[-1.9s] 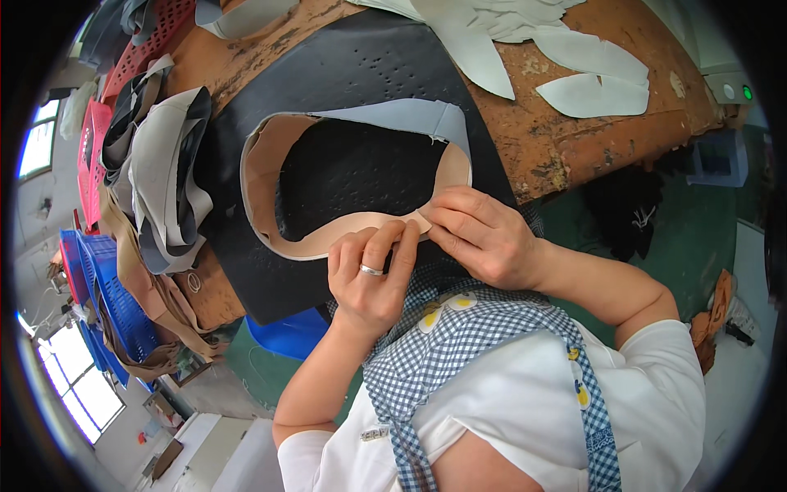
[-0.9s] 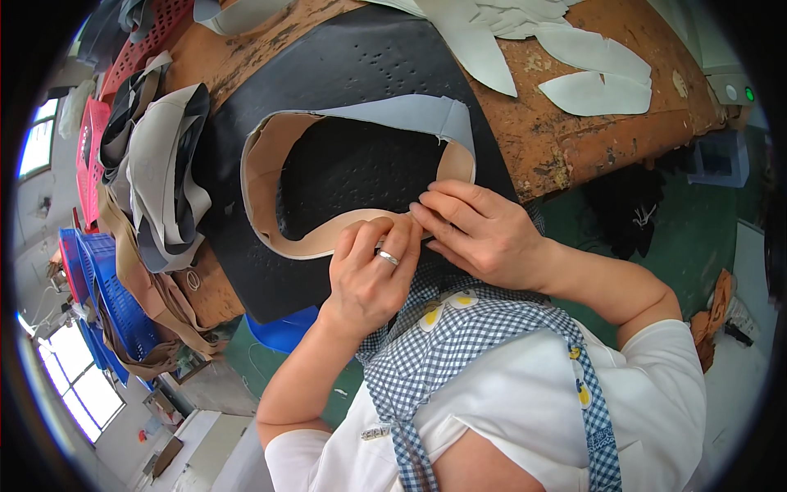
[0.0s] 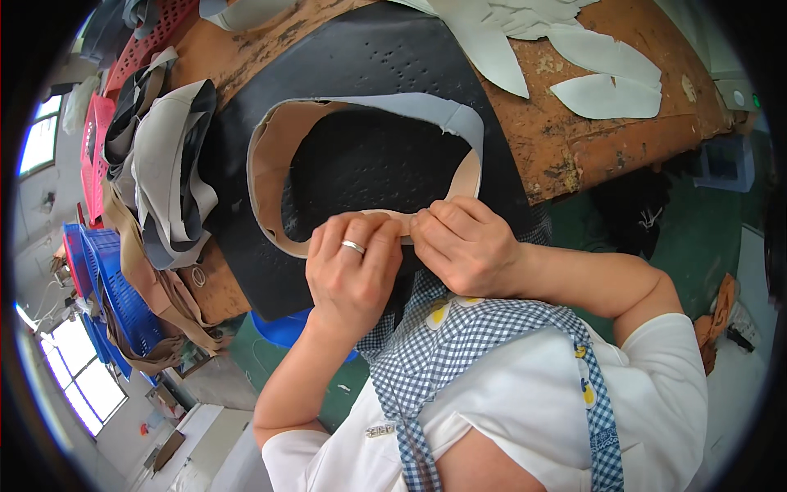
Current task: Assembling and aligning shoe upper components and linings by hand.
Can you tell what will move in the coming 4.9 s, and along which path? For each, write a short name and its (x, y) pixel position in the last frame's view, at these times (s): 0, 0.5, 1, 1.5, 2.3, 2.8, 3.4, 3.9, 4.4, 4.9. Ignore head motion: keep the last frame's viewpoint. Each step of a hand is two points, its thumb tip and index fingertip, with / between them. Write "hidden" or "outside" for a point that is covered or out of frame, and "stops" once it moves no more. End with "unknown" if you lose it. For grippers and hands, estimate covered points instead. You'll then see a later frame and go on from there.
blue-gray shoe upper with tan lining: (365, 177) (367, 180) (368, 176) (369, 174) (367, 177) (361, 188) (360, 189) (362, 188) (344, 194) (335, 195)
left hand: (388, 245)/(394, 226) (371, 265)/(383, 249) (369, 262)/(385, 247) (367, 261)/(379, 238) (369, 257)/(365, 241) (367, 265)/(377, 228) (370, 260)/(382, 226) (352, 264)/(365, 225) (330, 273)/(336, 237) (320, 270)/(322, 239)
right hand: (435, 252)/(423, 232) (420, 243)/(410, 228) (424, 241)/(413, 226) (420, 225)/(414, 212) (412, 231)/(402, 213) (421, 243)/(406, 229) (421, 246)/(408, 230) (444, 251)/(435, 239) (434, 258)/(416, 236) (391, 256)/(372, 236)

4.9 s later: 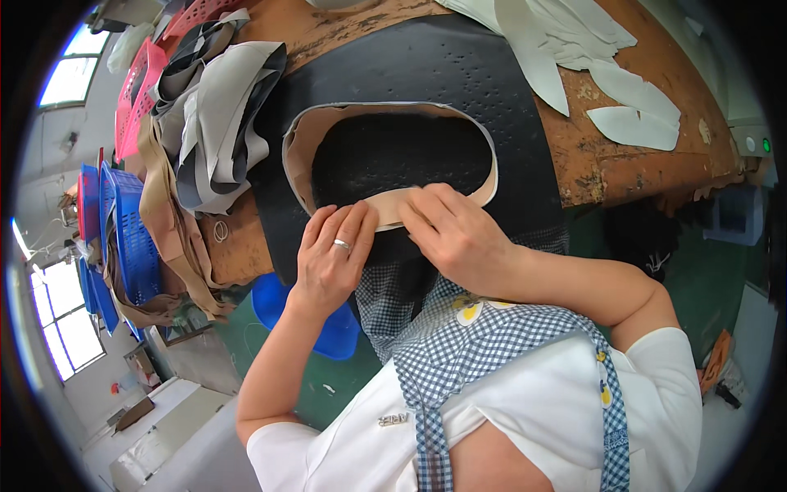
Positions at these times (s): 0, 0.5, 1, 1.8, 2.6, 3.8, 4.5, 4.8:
blue-gray shoe upper with tan lining: (389, 170) (389, 167) (386, 161) (378, 173) (356, 196) (352, 208) (346, 214) (345, 215)
left hand: (356, 240)/(368, 208) (376, 252)/(383, 234) (391, 244)/(395, 228) (370, 255)/(371, 247) (345, 264)/(346, 259) (343, 267)/(345, 242) (338, 270)/(341, 249) (337, 269)/(335, 255)
right hand: (429, 237)/(417, 212) (436, 226)/(421, 213) (427, 229)/(413, 215) (394, 234)/(388, 221) (378, 235)/(375, 226) (407, 242)/(393, 223) (381, 254)/(358, 233) (375, 253)/(354, 234)

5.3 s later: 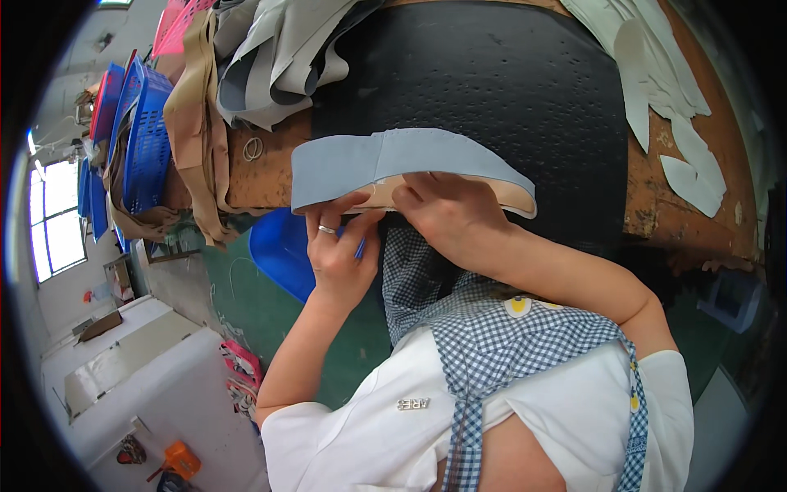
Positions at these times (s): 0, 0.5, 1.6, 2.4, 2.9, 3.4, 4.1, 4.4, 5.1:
blue-gray shoe upper with tan lining: (406, 167) (403, 166) (406, 161) (430, 176) (465, 132) (485, 128) (479, 136) (466, 136) (447, 193)
left hand: (366, 224)/(373, 210) (366, 232)/(377, 206) (364, 251)/(387, 217) (436, 258)/(447, 196) (496, 211)/(499, 179) (501, 167)/(491, 155) (530, 197)/(521, 185) (498, 186)/(495, 185) (370, 122)/(361, 124)
right hand: (416, 210)/(408, 198) (411, 208)/(404, 195) (411, 202)/(410, 189) (522, 240)/(516, 201) (562, 200)/(556, 163) (572, 141)/(563, 125) (539, 176)/(523, 129) (544, 185)/(543, 174) (443, 107)/(441, 104)

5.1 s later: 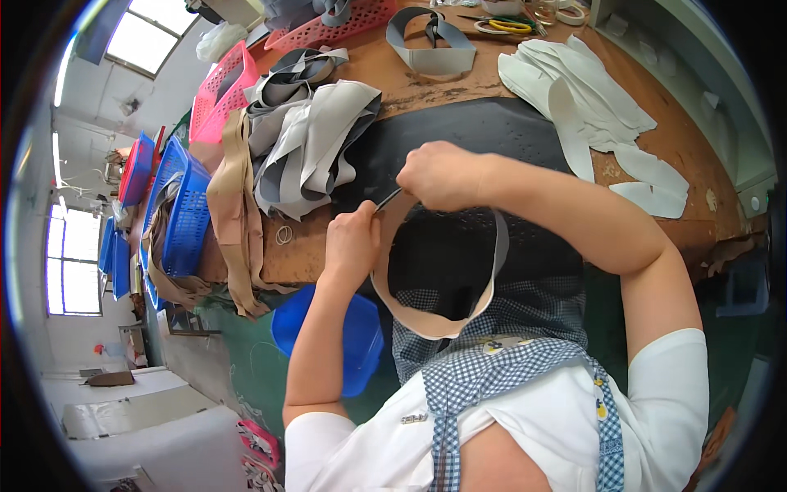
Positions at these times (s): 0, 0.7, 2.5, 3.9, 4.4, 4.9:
blue-gray shoe upper with tan lining: (437, 261) (444, 218) (410, 257) (420, 241) (401, 243) (442, 210)
left hand: (375, 212)/(368, 214) (411, 225)/(412, 231) (451, 224)/(433, 204) (421, 252)/(428, 255) (447, 229)/(449, 226) (462, 220)/(460, 230)
right hand: (426, 195)/(425, 193) (453, 131)/(458, 154) (462, 208)/(470, 207) (483, 183)/(487, 178) (463, 207)/(463, 214) (487, 210)/(479, 227)

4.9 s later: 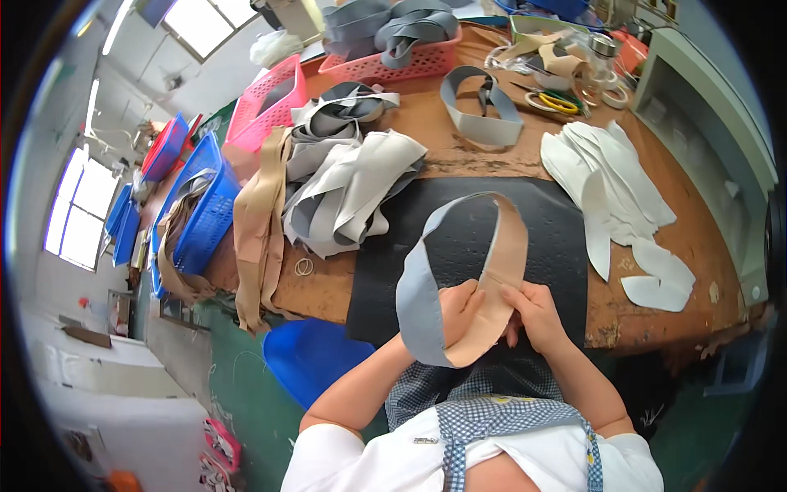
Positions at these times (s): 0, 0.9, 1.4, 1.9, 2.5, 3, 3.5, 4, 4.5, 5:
blue-gray shoe upper with tan lining: (462, 280) (528, 231) (497, 228) (506, 244) (470, 243) (436, 98) (481, 35) (483, 76) (479, 82) (479, 82)
gray shoe upper with pale backing: (481, 108) (481, 108) (481, 108) (481, 108) (481, 108) (481, 108) (457, 165) (513, 211) (521, 242) (510, 234)
left hand: (479, 293)/(475, 301) (499, 303)/(500, 289) (481, 306)/(480, 293) (475, 326)/(463, 318) (450, 305)/(453, 300) (425, 124)/(426, 115) (486, 57)/(492, 53) (507, 120)/(506, 107) (511, 300)/(516, 287) (521, 311)/(541, 295)
right hand: (505, 289)/(494, 302) (526, 276)/(502, 297) (511, 299)/(498, 278) (507, 297)/(503, 292) (512, 298)/(503, 311) (504, 185)/(504, 177) (458, 207)/(451, 199) (554, 271)/(547, 260) (592, 289)/(593, 271) (664, 300)/(671, 285)

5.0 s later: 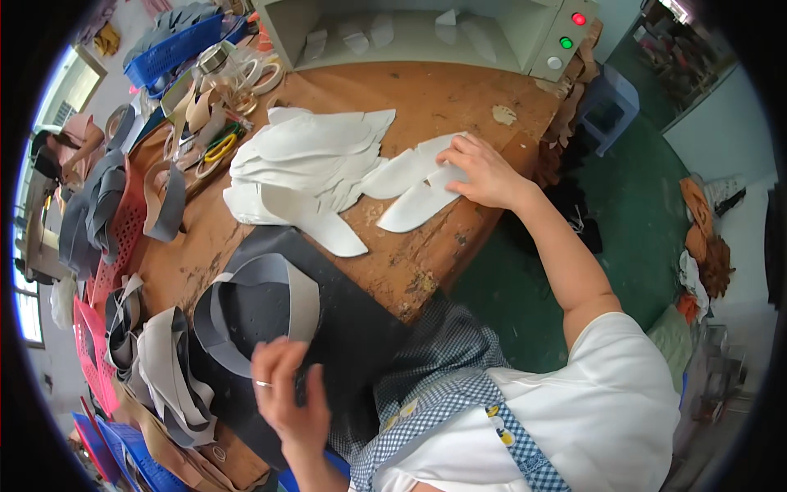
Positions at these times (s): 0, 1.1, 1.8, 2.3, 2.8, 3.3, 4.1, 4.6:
gray shoe upper with pale backing: (258, 314) (258, 314) (258, 314) (258, 314) (258, 314) (258, 314) (258, 316) (256, 345)
white notched reinforcement piece: (424, 200) (397, 16) (405, 32) stops
white notched reinforcement piece: (382, 30) (382, 30) (382, 30) (371, 25) (354, 37) (370, 351) (334, 342) (292, 350)
left hand: (315, 367)/(306, 349) (376, 340)/(375, 329) (379, 344)/(375, 327) (382, 342)/(377, 327) (374, 330)/(376, 322) (395, 329)/(367, 302) (291, 362)/(280, 346) (288, 351)/(297, 330)
right hand: (452, 181)/(445, 164) (390, 32)/(394, 28) (383, 34)/(388, 30) (364, 40)/(368, 36) (362, 20)/(354, 12) (381, 307)/(354, 308) (343, 322)/(329, 315) (309, 336)/(299, 319)

